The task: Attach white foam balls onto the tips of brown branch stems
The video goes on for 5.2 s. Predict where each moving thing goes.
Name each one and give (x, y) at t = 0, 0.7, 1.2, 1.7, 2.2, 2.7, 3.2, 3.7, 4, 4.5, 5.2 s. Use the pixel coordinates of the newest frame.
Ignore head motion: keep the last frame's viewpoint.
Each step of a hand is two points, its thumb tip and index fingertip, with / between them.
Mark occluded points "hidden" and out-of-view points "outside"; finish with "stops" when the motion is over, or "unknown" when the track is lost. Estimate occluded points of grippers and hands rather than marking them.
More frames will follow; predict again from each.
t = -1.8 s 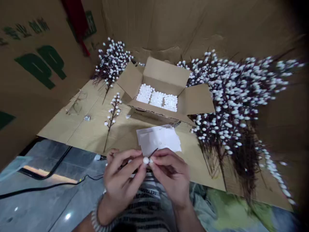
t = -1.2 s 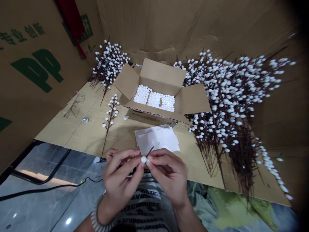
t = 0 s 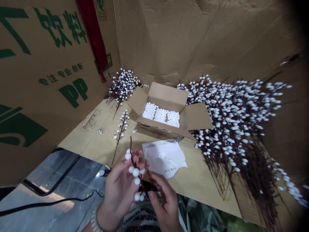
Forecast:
brown branch with white foam balls: (137, 174) (145, 162) (147, 167) (150, 171) (153, 168) (155, 164) (156, 162) (150, 166) (158, 155) (158, 152) (222, 145)
left hand: (132, 159)/(131, 162) (136, 151)/(139, 143) (139, 152)/(138, 141) (141, 157)/(140, 143) (139, 153)/(144, 140) (142, 152)/(146, 137) (150, 150)/(145, 133) (146, 146)/(146, 134) (142, 145)/(155, 143) (142, 147)/(154, 138) (143, 161)/(136, 176)
right hand: (150, 191)/(149, 176) (153, 196)/(147, 196) (154, 205)/(149, 202) (155, 211)/(149, 202) (158, 211)/(154, 206) (161, 205)/(157, 200) (162, 201)/(158, 195) (160, 202)/(154, 203) (166, 197)/(160, 196) (166, 195)/(160, 192) (244, 173)/(239, 173)

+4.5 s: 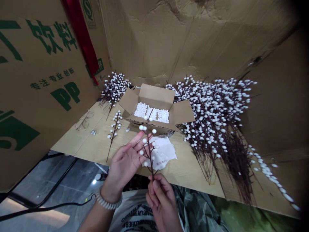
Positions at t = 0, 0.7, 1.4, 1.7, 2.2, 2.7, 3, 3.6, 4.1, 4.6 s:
brown branch with white foam balls: (149, 146) (205, 136) (184, 139) (184, 142) stops
bundle of bare brown stems: (239, 159) (239, 159) (239, 159) (239, 159) (236, 157) (240, 160) (243, 157) (245, 151) (250, 153) (254, 160)
left hand: (133, 141)/(143, 132) (133, 152)/(128, 168) (133, 158)/(131, 176) (135, 159)/(133, 172) (138, 160)/(139, 178) (141, 160)/(140, 174) (141, 158)/(140, 172) (144, 160)/(142, 171) (146, 160)/(144, 170) (150, 160)/(146, 170)
right hand: (155, 181)/(152, 181) (222, 158)/(220, 159) (197, 156)/(193, 159) (199, 152)/(198, 152) (249, 182)/(249, 184) (257, 181)/(260, 185) (269, 176)/(269, 179) (239, 169)/(244, 169) (235, 164)/(237, 164) (221, 164)/(220, 161)

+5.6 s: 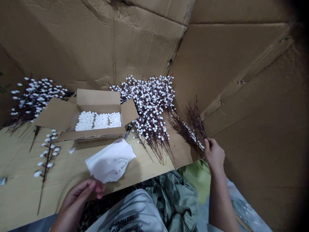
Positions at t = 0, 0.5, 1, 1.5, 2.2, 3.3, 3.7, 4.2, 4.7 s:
bare brown branch stem: hidden hidden hidden (196, 119) (65, 176) (89, 158) (100, 158) (111, 155) (113, 157)
bundle of bare brown stems: (191, 129) (185, 131) (182, 131) (181, 136) stops
small white paper strip: hidden hidden hidden hidden hidden (125, 162) (122, 168) (119, 174) (111, 179)
left hand: (98, 181)/(99, 193) (94, 182)/(96, 195) (93, 182)/(97, 193) (102, 183)/(109, 188) (99, 191)/(106, 192) (98, 193)/(106, 183) (102, 196)/(106, 185) (99, 195)/(102, 190) (99, 198)/(102, 188)
right hand: (206, 139)/(204, 140) (200, 139)/(199, 141) (196, 138)/(196, 140) (210, 133)/(208, 135) (130, 171)/(124, 178) (127, 162)/(127, 163) (122, 168)/(120, 167) (121, 174)/(115, 175) (120, 179)/(106, 181)

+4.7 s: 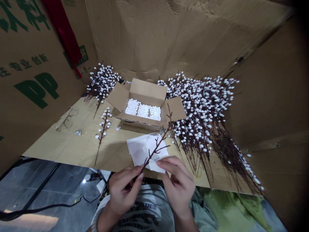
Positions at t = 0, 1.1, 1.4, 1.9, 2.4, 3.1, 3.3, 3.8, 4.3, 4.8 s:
bare brown branch stem: (157, 146) (143, 135) (143, 135) (142, 135) (141, 134) (152, 139) (152, 139) (149, 141) (139, 137) (139, 138)
small white paper strip: (157, 165) (155, 150) (151, 149) (148, 152) (145, 153) (163, 163) (158, 165) (166, 162) (156, 150) (153, 145)
left hand: (141, 174)/(147, 168) (130, 168)/(133, 164) (130, 169)/(133, 165) (129, 168)/(132, 164) (128, 169)/(131, 164) (134, 170)/(137, 165) (134, 171)/(137, 166) (133, 171)/(136, 167) (129, 170)/(132, 167) (130, 170)/(132, 166)
right hand: (162, 168)/(156, 165) (160, 148)/(158, 152) (155, 147)/(152, 151) (152, 151)/(150, 156) (148, 151)/(147, 155) (165, 163)/(162, 163) (162, 164)/(158, 162) (165, 162)/(166, 161) (158, 151)/(157, 150) (154, 148)/(153, 147)

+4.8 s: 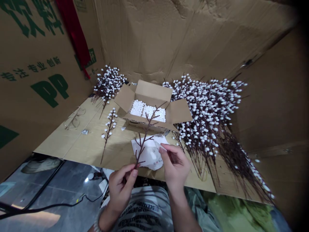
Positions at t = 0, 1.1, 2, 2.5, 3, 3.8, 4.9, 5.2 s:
small white paper strip: (159, 146) (153, 152) (159, 146) (162, 142) (171, 144) (167, 160) (156, 137) (156, 137)
right hand: (160, 149)/(159, 148) (156, 152)/(154, 153) (162, 148)/(160, 148) (163, 145)/(161, 144) (173, 148)/(171, 145) (172, 161)/(169, 157) (167, 140)/(157, 139) (167, 140)/(157, 139)

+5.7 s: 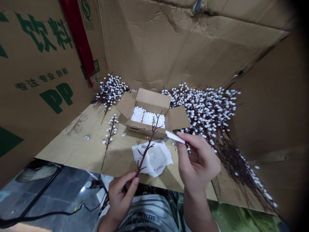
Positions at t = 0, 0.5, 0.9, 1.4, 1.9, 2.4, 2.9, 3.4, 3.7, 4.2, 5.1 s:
bare brown branch stem: (150, 141) (148, 142) (148, 142) (149, 143) (149, 142) (154, 144) stops
small white paper strip: (174, 137) (166, 135) (166, 136) (169, 126) (171, 126) (172, 117) (172, 115) (181, 113) (171, 115) (175, 117) (167, 124)
right hand: (179, 141)/(176, 136) (170, 138)/(167, 134) (170, 138)/(167, 135) (172, 128)/(171, 126) (174, 129)/(173, 127) (179, 119)/(172, 117) (181, 113)/(171, 115) (187, 111)/(180, 112) (179, 112)/(171, 116) (183, 114)/(175, 118) (175, 121)/(168, 124)

